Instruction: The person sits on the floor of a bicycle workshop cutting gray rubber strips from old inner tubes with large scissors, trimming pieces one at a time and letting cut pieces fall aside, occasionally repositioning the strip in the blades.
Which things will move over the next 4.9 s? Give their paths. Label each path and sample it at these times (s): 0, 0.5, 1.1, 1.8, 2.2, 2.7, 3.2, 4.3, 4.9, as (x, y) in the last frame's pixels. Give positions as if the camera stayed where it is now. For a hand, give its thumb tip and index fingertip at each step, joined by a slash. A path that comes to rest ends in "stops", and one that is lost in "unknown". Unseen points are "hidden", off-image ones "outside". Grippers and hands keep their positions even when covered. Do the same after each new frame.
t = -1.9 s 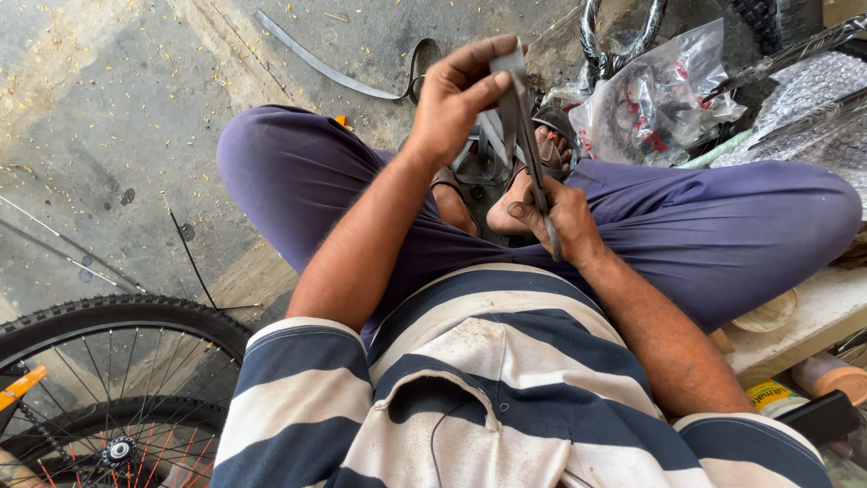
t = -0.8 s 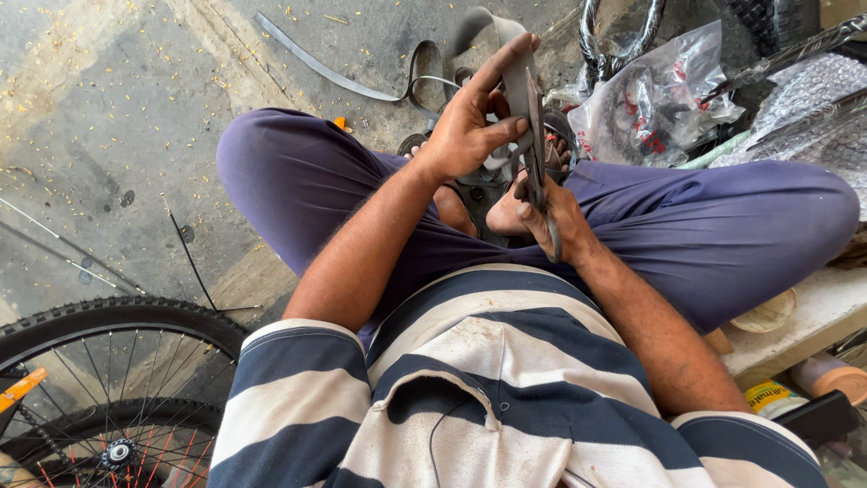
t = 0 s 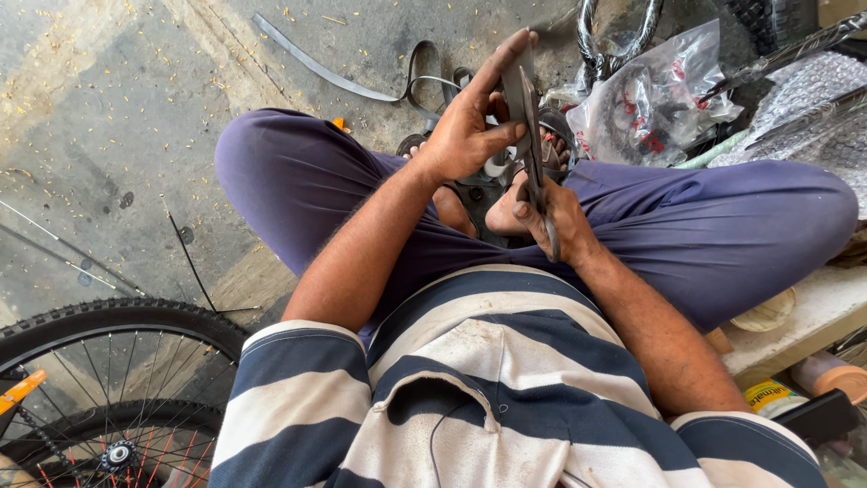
large metal scissors: (535, 160) (532, 165) (530, 165) (529, 164) (539, 159) (548, 148) (550, 148) (564, 106) (554, 71)
gray rubber strip: (516, 84) (513, 67) (501, 60) (504, 56) (525, 56) (537, 65) (540, 62) (553, 88) (461, 33)
left hand: (523, 134)/(516, 38) (513, 121)/(509, 32) (507, 93)/(511, 28) (509, 86)/(507, 21) (524, 116)/(519, 32) (528, 118)/(525, 43) (537, 122)/(528, 41) (540, 139)/(549, 58) (471, 38)/(464, 18)
right hand: (513, 208)/(522, 199) (507, 214)/(522, 191) (504, 211)/(524, 195) (506, 207)/(525, 196) (513, 205)/(520, 204) (516, 202)/(529, 174) (516, 194)/(536, 186) (529, 157)/(536, 124) (531, 98)/(551, 95)

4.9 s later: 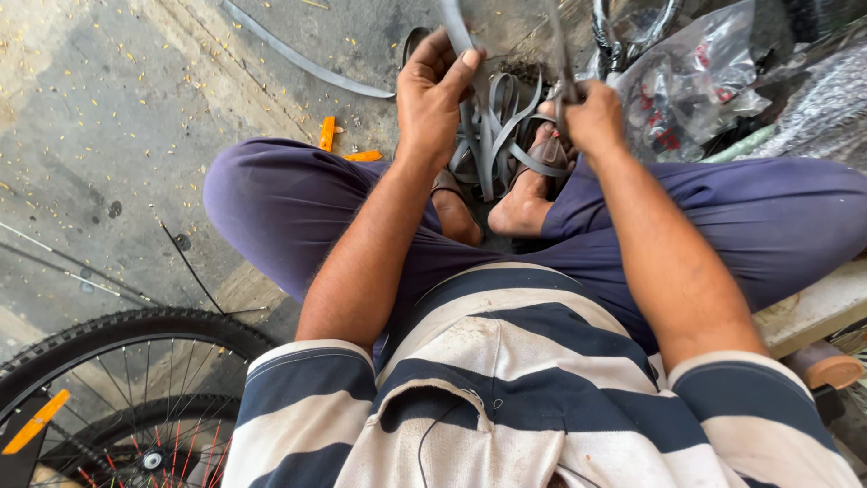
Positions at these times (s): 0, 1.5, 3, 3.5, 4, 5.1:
large metal scissors: (564, 65) (571, 21) stops
gray rubber strip: (463, 43) (152, 25) (468, 47) (417, 114) (316, 191) outside
black spoked bicycle wheel without tire: hidden hidden outside outside outside (293, 24)
left hand: (476, 52)/(466, 24) outside (325, 125)/(335, 122) (307, 162)/(295, 150) (290, 200)/(276, 184) outside
right hand: (539, 101)/(561, 95) (824, 100)/(866, 74) unknown

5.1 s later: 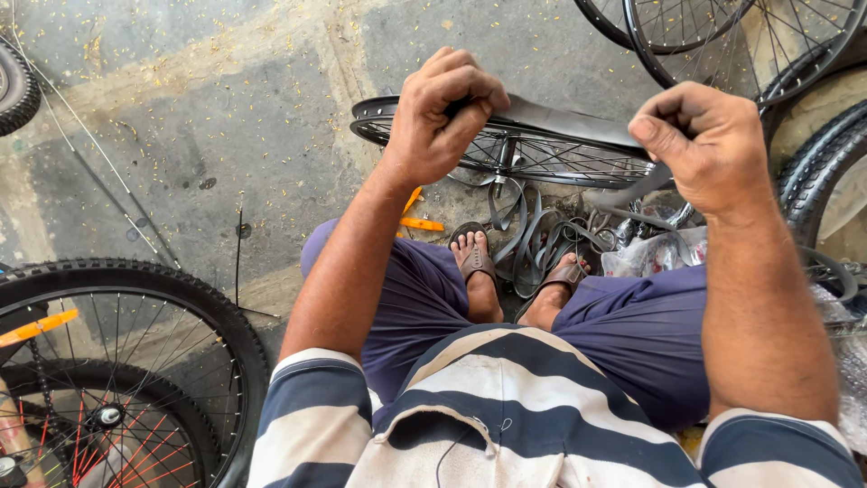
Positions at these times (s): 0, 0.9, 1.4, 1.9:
gray rubber strip: (569, 123) (571, 128) (587, 123) outside
black spoked bicycle wheel without tire: (508, 146) (519, 146) (533, 147) (495, 151)
left hand: (487, 103)/(498, 99) (519, 147)/(492, 119) (524, 125)/(493, 105) outside
right hand: (633, 122)/(639, 128) (647, 134)/(659, 126) (677, 140)/(684, 137) (797, 168)/(797, 155)

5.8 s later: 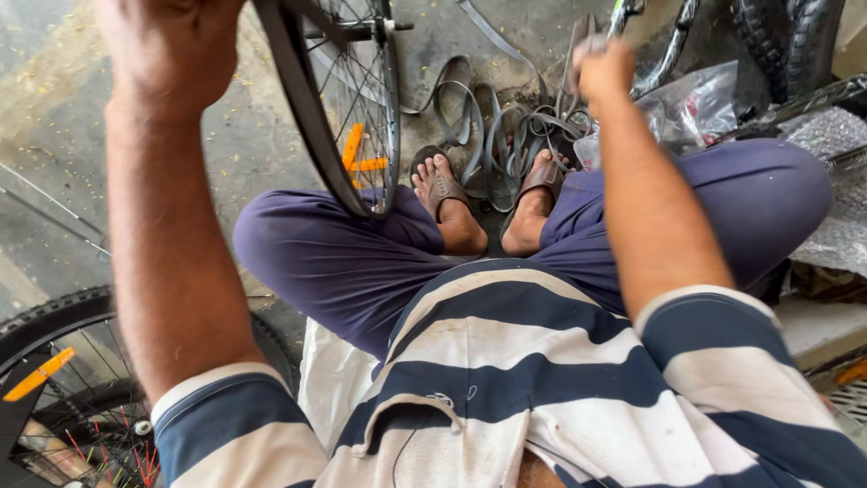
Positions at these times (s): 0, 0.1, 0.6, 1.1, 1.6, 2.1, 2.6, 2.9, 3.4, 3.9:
large metal scissors: (574, 68) (578, 63) (567, 51) (581, 20) (502, 48) (418, 46) (412, 44) (422, 41) (437, 39) (514, 33)
gray rubber strip: (291, 75) (280, 55) outside outside outside outside outside outside outside outside
black spoked bicycle wheel without tire: (345, 41) (357, 24) outside outside (312, 33) (321, 70) (324, 72) (328, 69) (336, 56) (340, 55)
left hand: outside/(222, 3) outside outside outside outside outside outside outside outside outside
right hand: (574, 47)/(574, 45) (578, 67)/(579, 65) (544, 80)/(600, 49) (541, 18)/outside (559, 116)/outside (523, 104)/outside (511, 95)/outside (512, 94)/outside (512, 84)/outside (529, 104)/(579, 20)

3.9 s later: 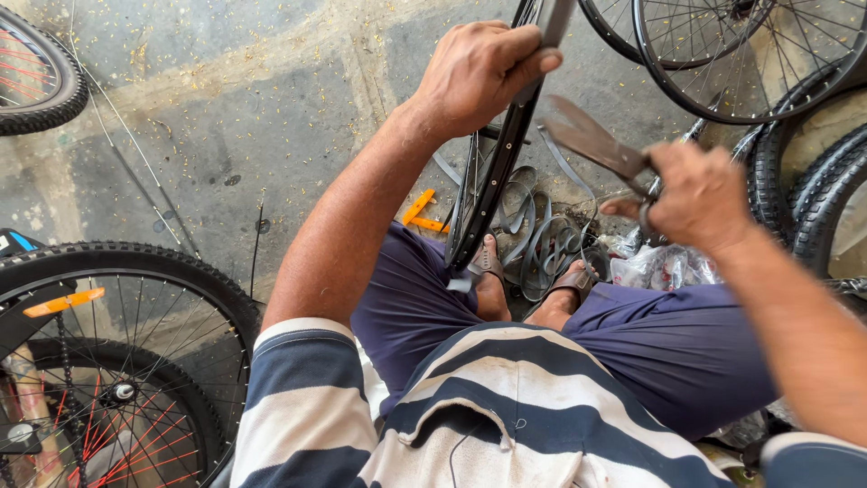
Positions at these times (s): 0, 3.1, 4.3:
gray rubber strip: (555, 24) hidden (441, 57)
black spoked bicycle wheel without tire: (494, 136) (532, 119) (523, 124)
left hand: (557, 59)/(523, 62) (564, 52)/(562, 38) (457, 60)/(440, 37)
right hand: (600, 214)/(649, 171) (545, 212)/(562, 185) (581, 186)/(597, 180)

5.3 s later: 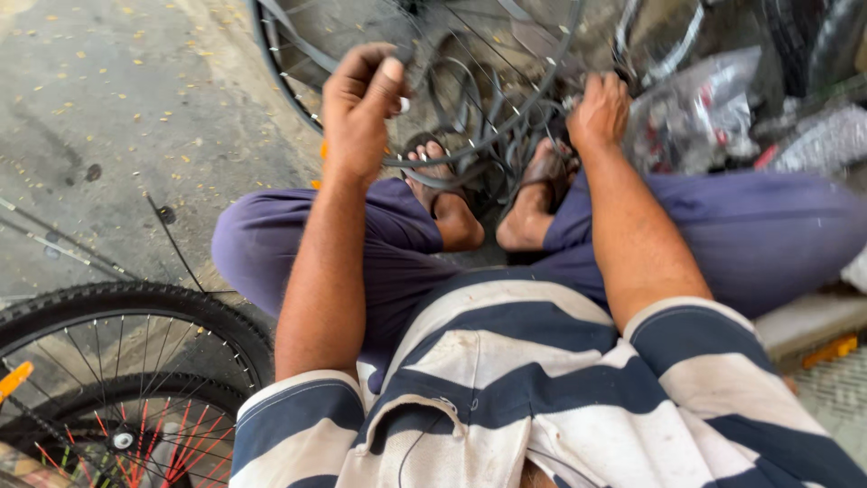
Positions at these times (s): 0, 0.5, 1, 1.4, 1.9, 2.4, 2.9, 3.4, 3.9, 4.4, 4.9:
large metal scissors: hidden (596, 68) (602, 140) (513, 161) (535, 179) (631, 144) (580, 167) (533, 175) (551, 162) (611, 138) (643, 172)
gray rubber strip: (332, 65) (329, 69) (358, 90) (383, 132) (401, 137) (518, 176) (500, 161) (474, 161) (492, 155) (521, 193) (527, 196)
left hand: (397, 65)/(401, 57) (415, 48)/(422, 45) (451, 92)/(461, 86) (472, 144)/(483, 142) (490, 156)/(497, 150) (511, 187)/(516, 168) (498, 176)/(506, 152) (489, 171)/(494, 146) (488, 172)/(492, 146) (519, 211)/(524, 171) (517, 196)/(516, 180)
right hand: (578, 75)/(587, 59) (591, 94)/(620, 70) (615, 134)/(596, 151) (502, 236)/(540, 179) (529, 238)/(554, 202) (541, 188)/(568, 176) (538, 201)/(569, 175) (527, 228)/(565, 174) (534, 217)/(573, 199) (538, 196)/(553, 179) (544, 212)/(572, 188)

